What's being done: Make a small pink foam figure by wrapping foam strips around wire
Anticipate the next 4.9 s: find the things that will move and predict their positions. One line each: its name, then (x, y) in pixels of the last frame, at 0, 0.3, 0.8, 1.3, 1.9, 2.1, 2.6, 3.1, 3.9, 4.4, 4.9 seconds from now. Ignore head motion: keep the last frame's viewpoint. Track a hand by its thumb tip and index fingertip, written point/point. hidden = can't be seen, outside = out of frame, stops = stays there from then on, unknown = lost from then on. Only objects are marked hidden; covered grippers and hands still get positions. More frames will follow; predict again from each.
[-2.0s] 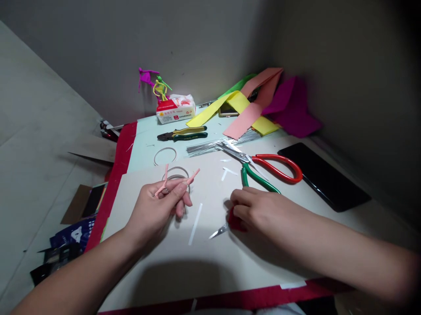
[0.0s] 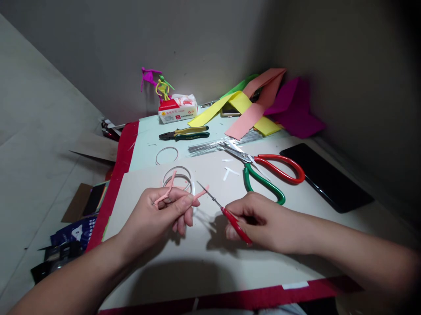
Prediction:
wire figure wrapped in pink foam: (178, 197) (179, 198) (176, 198) (181, 208) (196, 219) (196, 205) (195, 197) (202, 198) (210, 203) (203, 197) (195, 192)
small red scissors: (226, 213) (226, 216) (226, 206) (226, 200) (225, 196) stops
left hand: (195, 196)/(196, 209) (195, 198)/(197, 209) (193, 198)/(195, 212) (196, 206)/(203, 207) (206, 216)/(215, 217) (202, 210)/(211, 225) (203, 202)/(209, 232) (208, 204)/(211, 218) (218, 213)/(216, 233) (206, 199)/(209, 219) (198, 196)/(200, 211)
right hand: (222, 237)/(242, 243) (219, 239)/(245, 245) (220, 223)/(246, 230) (242, 197)/(235, 202) (223, 202)/(232, 216) (223, 204)/(228, 218) (225, 206)/(218, 204) (224, 199)/(217, 203) (222, 212)/(219, 218) (224, 197)/(221, 202) (223, 197)/(219, 197)

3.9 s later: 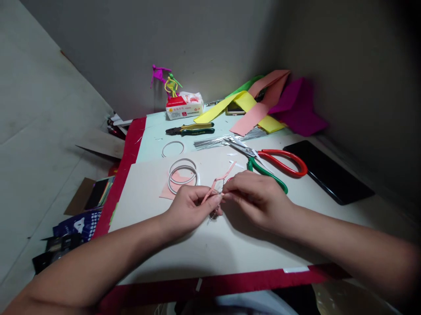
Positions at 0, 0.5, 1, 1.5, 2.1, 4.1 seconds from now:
wire figure wrapped in pink foam: (217, 187) (210, 184) (201, 179) (185, 166) (185, 175) (194, 192)
left hand: (224, 196)/(221, 215) (213, 183)/(215, 202) (206, 180)/(207, 195) (188, 163)/(191, 175) (191, 169)/(188, 183) (200, 186)/(198, 204)
right hand: (228, 195)/(225, 201) (230, 182)/(227, 188) (230, 182)/(224, 184) (217, 216)/(206, 202) (213, 224)/(200, 220) unknown

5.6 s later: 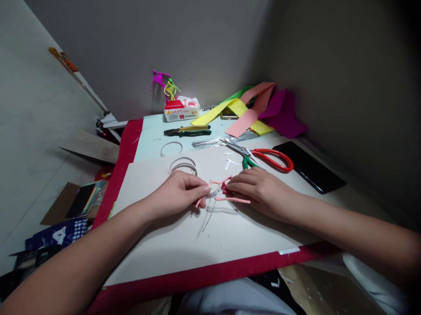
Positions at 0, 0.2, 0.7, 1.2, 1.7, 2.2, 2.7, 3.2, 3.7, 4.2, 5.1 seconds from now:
wire figure wrapped in pink foam: (214, 195) (214, 198) (207, 204) (215, 189) (221, 177) stops
small red scissors: (226, 185) (222, 175) (217, 167) stops
pink foam square: (177, 187) (177, 187) (177, 187) (177, 187) (177, 187) (167, 185) (167, 184) (177, 206) (227, 216) (246, 235) (224, 212)
left hand: (212, 188)/(206, 207) (213, 192)/(205, 210) (210, 197)/(202, 214) (181, 173)/(181, 181) (173, 159)/(174, 154) (179, 162)/(181, 159) (179, 162)/(180, 155) (179, 163)/(179, 155) (177, 159)/(177, 152) (240, 237)/(244, 221) (211, 221)/(222, 215)
right hand: (234, 194)/(225, 190) (230, 179)/(223, 176) (224, 241)/(206, 211) unknown

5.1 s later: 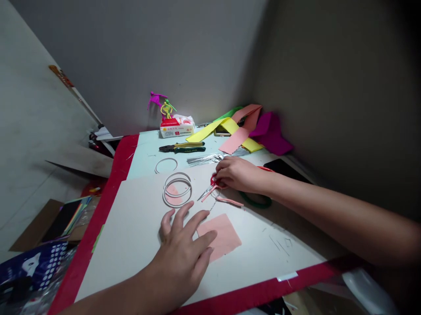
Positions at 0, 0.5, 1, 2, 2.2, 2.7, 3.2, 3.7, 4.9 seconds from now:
small red scissors: (214, 186) (230, 200) (239, 250) (230, 245) stops
pink foam square: (220, 236) (224, 245) (228, 253) (215, 245) stops
white tape roll: (178, 186) (178, 186) (178, 186) (177, 187) (177, 186) (178, 186) (178, 201) (196, 211) (205, 196)
left hand: (206, 246)/(218, 238) (208, 247)/(215, 236) (210, 251)/(214, 229) (220, 264)/(213, 231) (208, 249)/(209, 225) (180, 220)/(180, 224) (188, 219)/(196, 225) (201, 235)/(206, 248) (178, 226)/(187, 201)
right hand: (222, 179)/(217, 183) (238, 201)/(233, 200) (252, 253)/(245, 253) (197, 205)/(194, 207) (186, 204)/(185, 204) (194, 191)/(188, 195) (212, 220)/(202, 220) (213, 222)/(209, 211) (218, 194)/(214, 193)

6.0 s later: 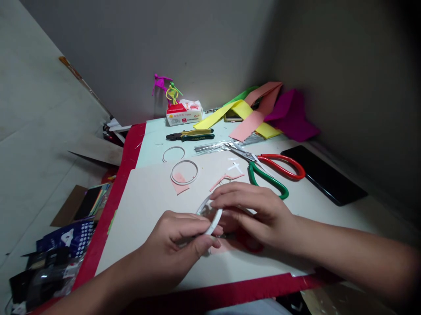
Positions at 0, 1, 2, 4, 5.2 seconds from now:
white tape roll: (210, 216) (198, 211) (191, 204) (194, 201) (185, 206)
left hand: (213, 239)/(226, 248) (213, 224)/(200, 242) (200, 221)/(197, 234) (216, 216)/(208, 231) (197, 221)/(193, 231)
right hand: (229, 212)/(213, 210) (240, 207)/(240, 214) (242, 204)/(241, 210) (242, 219)/(229, 218) (230, 250)/(219, 235)

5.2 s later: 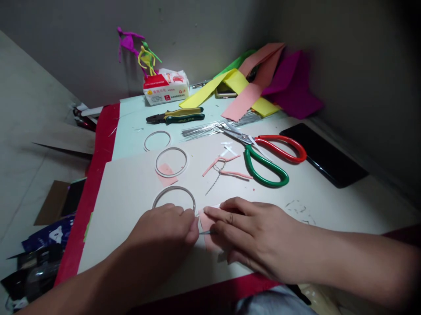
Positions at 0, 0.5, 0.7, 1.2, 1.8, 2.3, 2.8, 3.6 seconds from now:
small red scissors: (212, 233) (224, 236) (228, 237) (239, 240) (231, 261) (222, 259) (224, 264) (224, 259)
pink foam square: (209, 229) (209, 229) (209, 229) (209, 229) (220, 209) (218, 211) (220, 209) (227, 208)
left hand: (188, 219)/(184, 230) (193, 219)/(186, 228) (194, 218)/(186, 229) (195, 218)/(186, 230) (191, 215)/(180, 236) (191, 217)/(175, 240) (188, 217)/(171, 240) (185, 220)/(171, 237)
right hand: (227, 253)/(214, 233) (218, 280)/(206, 236) (220, 273)/(209, 234) (260, 234)/(247, 231) (231, 290)/(262, 290) (216, 279)/(248, 295) (219, 287)/(253, 292) (220, 293)/(254, 285)

